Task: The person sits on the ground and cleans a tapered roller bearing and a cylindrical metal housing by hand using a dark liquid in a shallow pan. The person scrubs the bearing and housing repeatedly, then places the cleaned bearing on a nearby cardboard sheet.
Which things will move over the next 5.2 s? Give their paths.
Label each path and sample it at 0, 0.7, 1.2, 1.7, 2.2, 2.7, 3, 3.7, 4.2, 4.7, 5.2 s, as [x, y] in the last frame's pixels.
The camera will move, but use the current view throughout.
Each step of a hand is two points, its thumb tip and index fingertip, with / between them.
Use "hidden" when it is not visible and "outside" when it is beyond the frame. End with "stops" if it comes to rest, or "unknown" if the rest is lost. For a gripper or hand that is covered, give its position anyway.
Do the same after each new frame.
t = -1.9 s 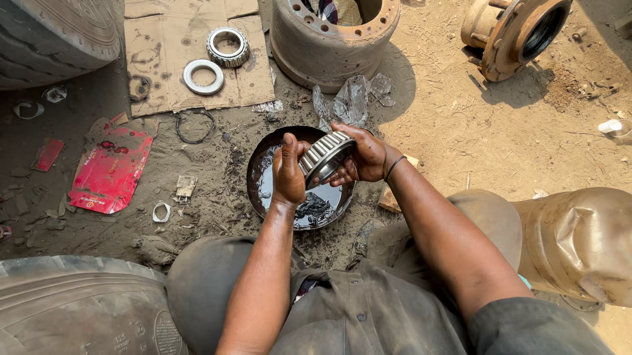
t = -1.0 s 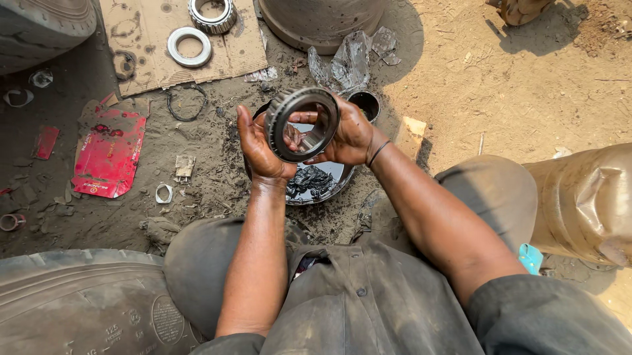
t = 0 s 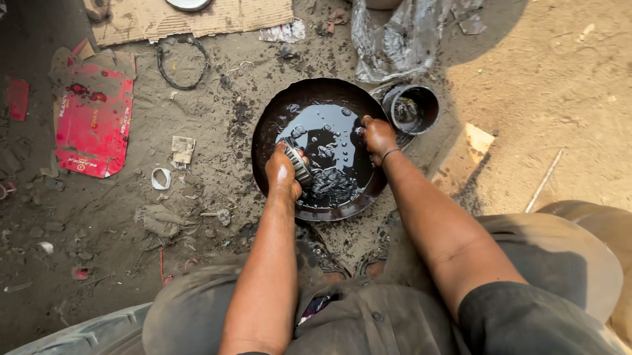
large tapered roller bearing: [295, 163] [297, 158] [299, 160] [324, 146] [321, 184] [308, 216] [339, 217] [327, 156] [330, 162] [341, 169] [377, 187]
left hand: [280, 144]/[294, 146] [278, 137]/[295, 145] [291, 156]/[301, 154] [296, 131]/[311, 163] [271, 183]/[313, 174] [137, 205]/[246, 203] [217, 236]/[265, 193] [286, 139]/[307, 151] [287, 151]/[309, 154] [316, 145]/[314, 134] [333, 249]/[302, 164]
right hand: [364, 118]/[360, 126] [353, 125]/[344, 130] [302, 173]/[302, 177] [326, 119]/[319, 119] [319, 147]/[318, 169] [312, 248]/[314, 168] [379, 216]/[383, 173] [346, 156]/[348, 147] [350, 159]/[351, 142] [360, 158]/[354, 143] [463, 151]/[413, 164]

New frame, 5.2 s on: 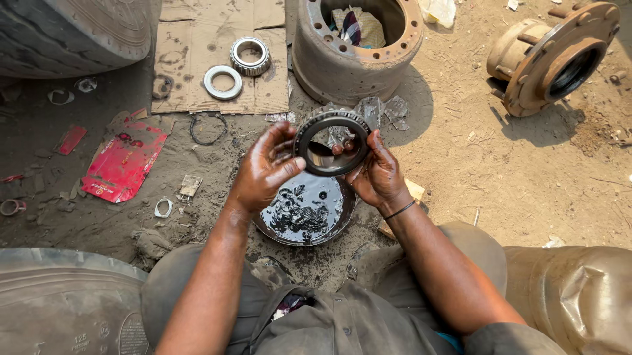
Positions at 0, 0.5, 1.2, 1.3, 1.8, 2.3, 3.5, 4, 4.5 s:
large tapered roller bearing: [333, 142] [335, 149] [327, 157] [328, 158] [319, 166] [317, 171] [315, 179] [317, 171] [338, 163]
left hand: [304, 163]/[293, 127] [313, 174]/[310, 156] [305, 170]/[302, 154] [306, 170]/[302, 154] [304, 168]/[299, 153] [308, 168]/[301, 155] [315, 179]/[306, 153] [310, 166]/[304, 150] [322, 189]/[320, 166]
right hand: [378, 130]/[353, 135] [379, 133]/[353, 136] [368, 138]/[342, 143] [368, 138]/[342, 143] [356, 147]/[337, 142] [347, 154]/[330, 146] [349, 152]/[326, 153] [354, 145]/[321, 166] [383, 140]/[348, 158]

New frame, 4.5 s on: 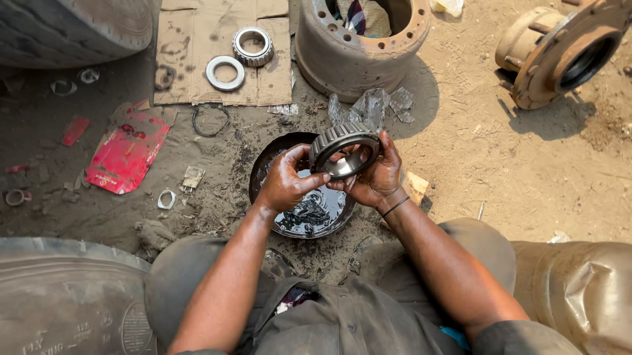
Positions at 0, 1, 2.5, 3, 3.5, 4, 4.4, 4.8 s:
large tapered roller bearing: [345, 152] [322, 170] [317, 172] [317, 168] [321, 178] [315, 181] [316, 185] [312, 158]
left hand: [328, 178]/[326, 155] [316, 161]/[314, 156] [290, 148]/[298, 155] [288, 140]/[300, 152] [295, 148]/[303, 160] [315, 161]/[305, 164] [306, 167]/[312, 171] [307, 163]/[303, 156]
right hand: [390, 130]/[355, 148] [357, 141]/[326, 164] [343, 151]/[327, 168] [346, 147]/[325, 164] [327, 181]/[328, 178] [326, 177]/[325, 174] [318, 184]/[324, 183] [320, 164]/[325, 155]

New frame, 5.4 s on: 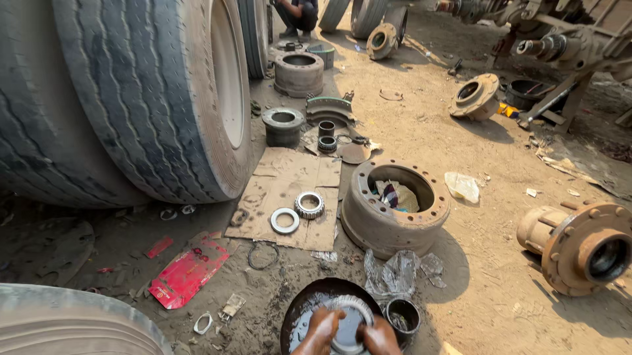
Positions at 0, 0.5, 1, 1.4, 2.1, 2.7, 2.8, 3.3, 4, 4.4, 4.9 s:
large tapered roller bearing: [348, 323] [357, 315] [355, 324] [351, 324] [350, 321] [352, 313] [351, 311] [352, 314] [324, 330] [345, 331] [345, 324]
left hand: [343, 306]/[340, 307] [346, 296]/[350, 306] [343, 293]/[363, 312] [343, 294]/[360, 314] [351, 297]/[359, 311] [332, 285]/[342, 298] [329, 283]/[337, 300] [328, 288]/[334, 296] [338, 303]/[334, 300] [342, 314]/[342, 320] [341, 327]/[333, 325]
right hand: [355, 311]/[358, 312] [373, 302]/[360, 311] [354, 315]/[361, 291] [373, 301]/[370, 308] [372, 297]/[354, 312] [376, 292]/[359, 302] [375, 293]/[358, 304] [360, 313]/[361, 309] [337, 335]/[344, 339] [354, 333]/[364, 344] [350, 320]/[352, 326]

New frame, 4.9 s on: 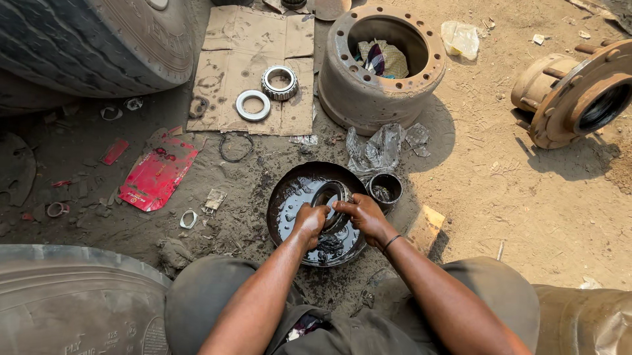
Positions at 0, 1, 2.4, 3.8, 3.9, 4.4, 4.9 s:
large tapered roller bearing: [331, 206] [319, 200] [316, 205] [322, 202] [324, 205] [333, 198] [343, 201]
left hand: [328, 208]/[320, 206] [313, 190]/[329, 195] [313, 191]/[326, 196] [320, 190]/[332, 193] [318, 190]/[329, 187] [329, 192]/[321, 187] [328, 198]/[326, 198]
right hand: [336, 204]/[338, 208] [320, 226]/[321, 211] [323, 200]/[319, 202] [321, 218]/[322, 207] [323, 212]/[323, 206] [361, 183]/[351, 191] [368, 181]/[356, 191]

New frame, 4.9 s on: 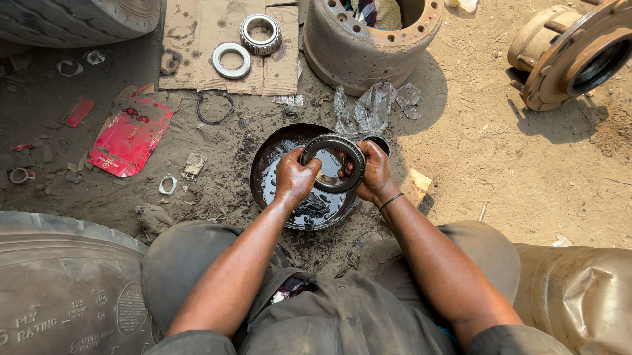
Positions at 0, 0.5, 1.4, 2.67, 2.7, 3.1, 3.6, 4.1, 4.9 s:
large tapered roller bearing: [333, 164] [335, 166] [306, 210] [165, 16] stops
left hand: [316, 161]/[315, 161] [330, 161]/[316, 164] [316, 200]/[306, 200] [308, 110]/[305, 107] [309, 109]/[306, 106] [316, 120]/[312, 116] [283, 129]/[280, 127] [246, 137]/[242, 137] [292, 100]/[288, 97]
right hand: [360, 143]/[347, 154] [363, 142]/[349, 151] [323, 200]/[329, 195] [314, 208]/[318, 206] [313, 208]/[318, 206] [314, 202]/[317, 198] [337, 105]/[340, 101] [337, 68]/[354, 47] [323, 74]/[339, 48]

